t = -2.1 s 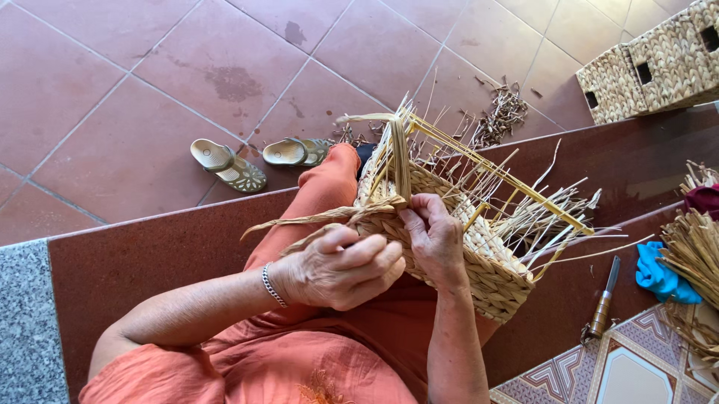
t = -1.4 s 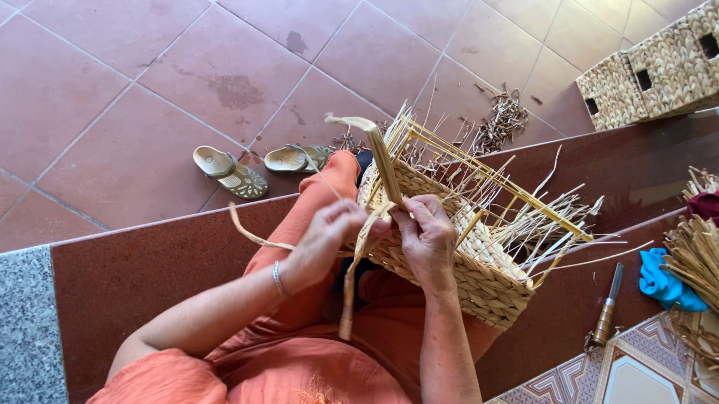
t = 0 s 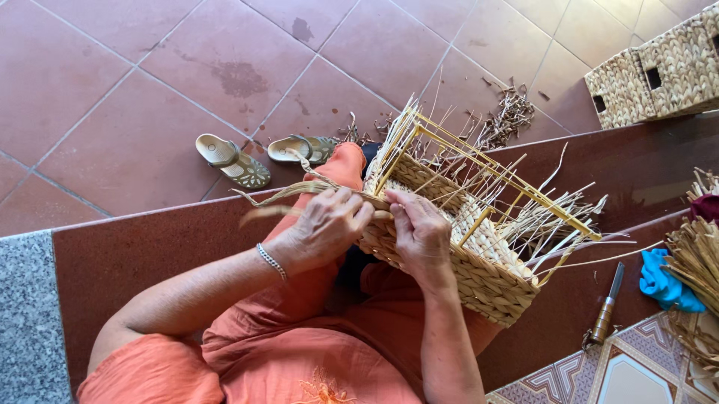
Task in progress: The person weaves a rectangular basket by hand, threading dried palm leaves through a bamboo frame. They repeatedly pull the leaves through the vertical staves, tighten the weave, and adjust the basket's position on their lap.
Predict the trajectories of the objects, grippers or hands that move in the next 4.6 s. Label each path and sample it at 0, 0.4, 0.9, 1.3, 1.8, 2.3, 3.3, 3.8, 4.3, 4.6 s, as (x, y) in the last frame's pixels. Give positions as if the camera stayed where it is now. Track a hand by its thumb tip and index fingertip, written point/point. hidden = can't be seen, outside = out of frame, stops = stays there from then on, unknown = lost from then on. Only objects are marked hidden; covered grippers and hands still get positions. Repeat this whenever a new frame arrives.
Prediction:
rectangular woven basket with frame: (472, 230) (472, 228) (467, 228) (464, 229) (454, 230) (442, 223) (441, 220) (442, 218) (447, 224) (449, 223)
black metal scissors: hidden hidden hidden hidden hidden (435, 400) (433, 391) (468, 328) (445, 277) (441, 276)
left hand: (357, 224)/(360, 215) (361, 216)/(377, 200) (386, 174)/(397, 159) (373, 178)/(378, 163) (323, 160)/(325, 179) (256, 132)/(257, 143) (399, 248)/(418, 232) (382, 246)/(393, 236) (387, 255)/(399, 246) (392, 258)/(403, 249)
right hand: (389, 205)/(390, 191) (390, 198)/(397, 193) (377, 192)/(385, 187) (420, 212)/(419, 204) (543, 291)/(538, 278) (535, 314)/(524, 299) (428, 392)/(440, 390) (418, 336)/(463, 306) (412, 286)/(432, 253) (409, 288)/(433, 253)

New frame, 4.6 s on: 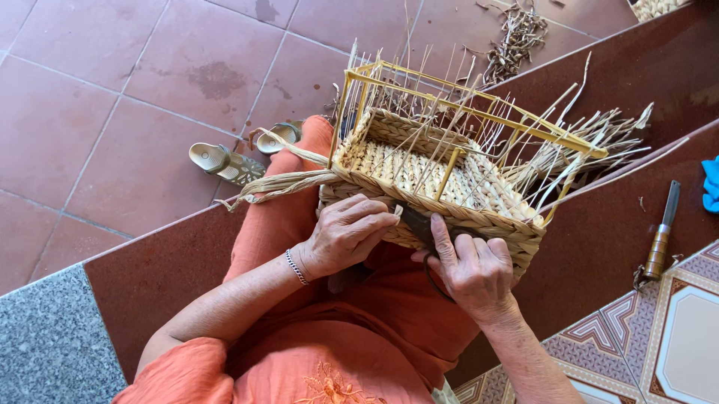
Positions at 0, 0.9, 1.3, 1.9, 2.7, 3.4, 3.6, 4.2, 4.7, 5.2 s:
rectangular woven basket with frame: (440, 180) (456, 179) (460, 180) (457, 178) (438, 177) (443, 177) (451, 174) (432, 178) (379, 165) (412, 172)
black metal scissors: (436, 239) (419, 217) (419, 206) (408, 207) (542, 324) (487, 342) (481, 338) stops
left hand: (388, 229)/(394, 218) (352, 194)/(353, 181) (362, 192)/(360, 186) (357, 202)/(352, 200) (328, 176)/(319, 172) (323, 168)/(324, 159) (327, 164)/(326, 159) (311, 188)/(308, 175) (249, 171)/(244, 170) (306, 208)/(308, 199)
right hand: (418, 255)/(435, 215) (414, 242)/(422, 198) (421, 226)/(416, 185) (409, 230)/(412, 187) (528, 314)/(546, 313) (507, 305)/(518, 303) (504, 266)/(510, 260) (485, 275)/(488, 267) outside (538, 378)/(543, 377)

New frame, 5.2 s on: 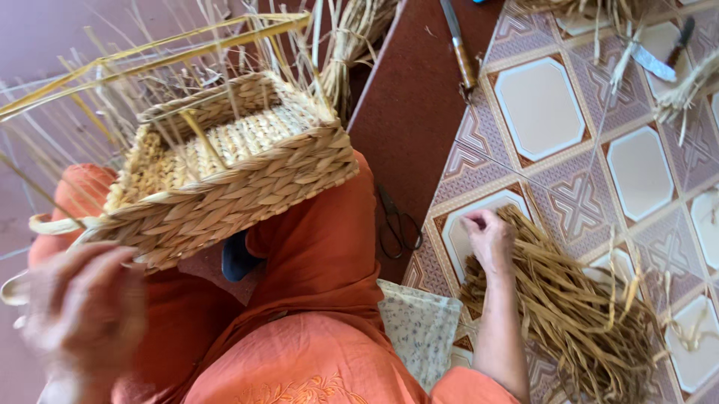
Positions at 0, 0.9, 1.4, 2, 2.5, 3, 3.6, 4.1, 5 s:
rectangular woven basket with frame: (219, 151) (253, 125) (277, 114) (279, 111) (277, 112) (282, 108) (231, 44) (171, 144) (178, 191)
dried palm leaf strip: (500, 241) outside (88, 235) (117, 280) (119, 255) (108, 239) (122, 118) (155, 149) (162, 238)
left hand: (143, 265)/(132, 258) outside (183, 164)/(186, 159) (207, 184)/(205, 174) (213, 196)/(207, 188) (201, 169)/(183, 159) (189, 189)/(172, 179) (64, 212)/outside (61, 288)/(51, 279)
right hand: (463, 218)/(465, 215) (222, 189)/(211, 181) (215, 162)/(193, 139) (222, 158)/(216, 142) (219, 172)/(207, 145) (207, 173)/(204, 137) outside (290, 42)/(281, 19) (313, 136)/(303, 127)

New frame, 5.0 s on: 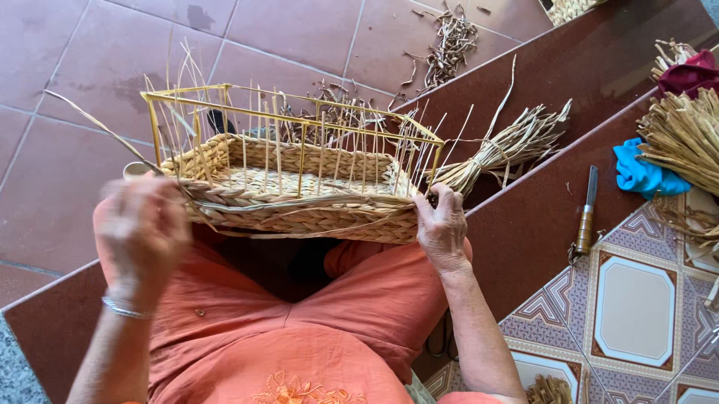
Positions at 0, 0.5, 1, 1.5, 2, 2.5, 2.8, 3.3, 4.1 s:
rectangular woven basket with frame: (294, 180) (287, 178) (283, 178) (281, 176) (281, 175) (282, 174) (286, 175) (308, 174) (286, 175)
dried palm leaf strip: (258, 205) (229, 196) (239, 177) (239, 175) (219, 240) (216, 272) (221, 250) (249, 231) (228, 233)
left hand: (184, 199)/(186, 189) (383, 234)/(390, 214) (400, 203)/(406, 177) (390, 199)/(398, 204) (368, 231)/(375, 200) (349, 226)/(344, 222) (364, 233)/(371, 218) (399, 234)/(404, 217) (376, 241)/(395, 232)
right hand: (420, 204)/(418, 193) (415, 208)/(413, 199) (413, 206)/(411, 200) (413, 207)/(409, 200) (401, 211)/(401, 205) (403, 202)/(406, 205) (404, 199)/(409, 191) (412, 196)/(414, 191) (407, 206)/(403, 202)

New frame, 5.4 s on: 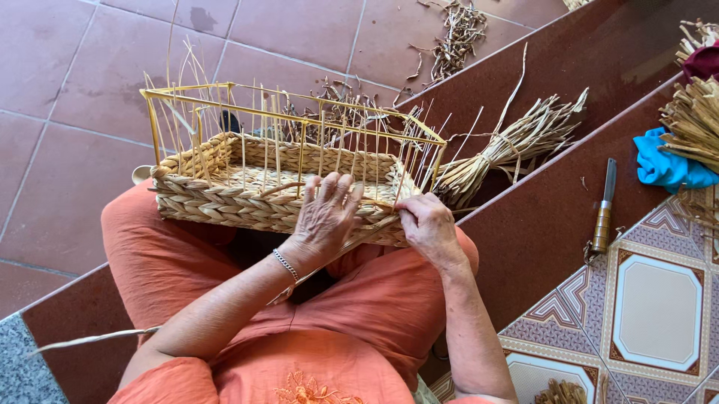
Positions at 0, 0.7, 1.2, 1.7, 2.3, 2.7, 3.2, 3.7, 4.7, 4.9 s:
dried palm leaf strip: (264, 305) (256, 298) (260, 298) (210, 212) (212, 241) (257, 202) (226, 250) (221, 237) (218, 211) (224, 213)
left hand: (354, 216)/(360, 190) (290, 218)/(292, 216) (294, 212)/(291, 194) (348, 211)/(357, 194) (381, 182)/(382, 175) (372, 238)/(377, 218) (344, 220)/(345, 216) (341, 216)/(330, 213) (334, 200)/(345, 186) (364, 233)/(375, 217)
right hand: (398, 207)/(396, 206) (397, 197)/(406, 197) (395, 191)/(399, 185) (390, 215)/(385, 200) (397, 202)/(392, 193) (384, 204)/(382, 199) (382, 198)/(388, 201) (377, 193)/(384, 191) (378, 204)/(374, 202) (386, 202)/(380, 200)

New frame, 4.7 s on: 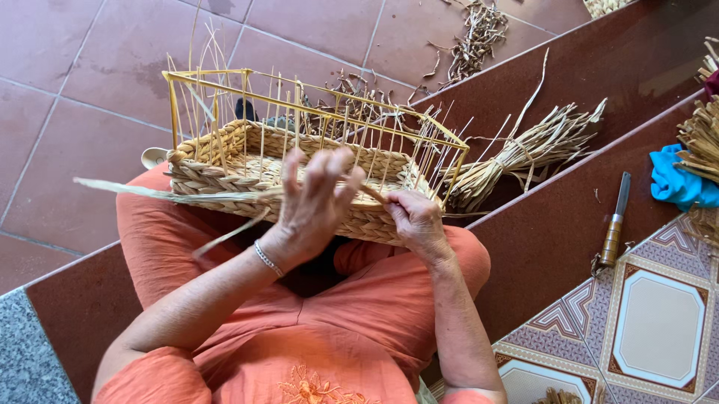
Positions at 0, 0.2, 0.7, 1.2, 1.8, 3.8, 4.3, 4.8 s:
dried palm leaf strip: (225, 198) (229, 200) (238, 243) (283, 284) (270, 289) (294, 262) stops
dried palm leaf strip: hidden hidden hidden hidden hidden outside outside (413, 325)
left hand: (345, 196)/(358, 182) (372, 230)/(384, 214) (385, 179)/(385, 174) (354, 221)/(370, 199) (306, 213)/(300, 212) unknown
right hand: (387, 202)/(383, 199) (395, 200)/(389, 198) (393, 199)/(390, 193) (381, 206)/(381, 202) (382, 194)/(388, 196) outside (536, 368)/(532, 371) (417, 228)/(417, 225)

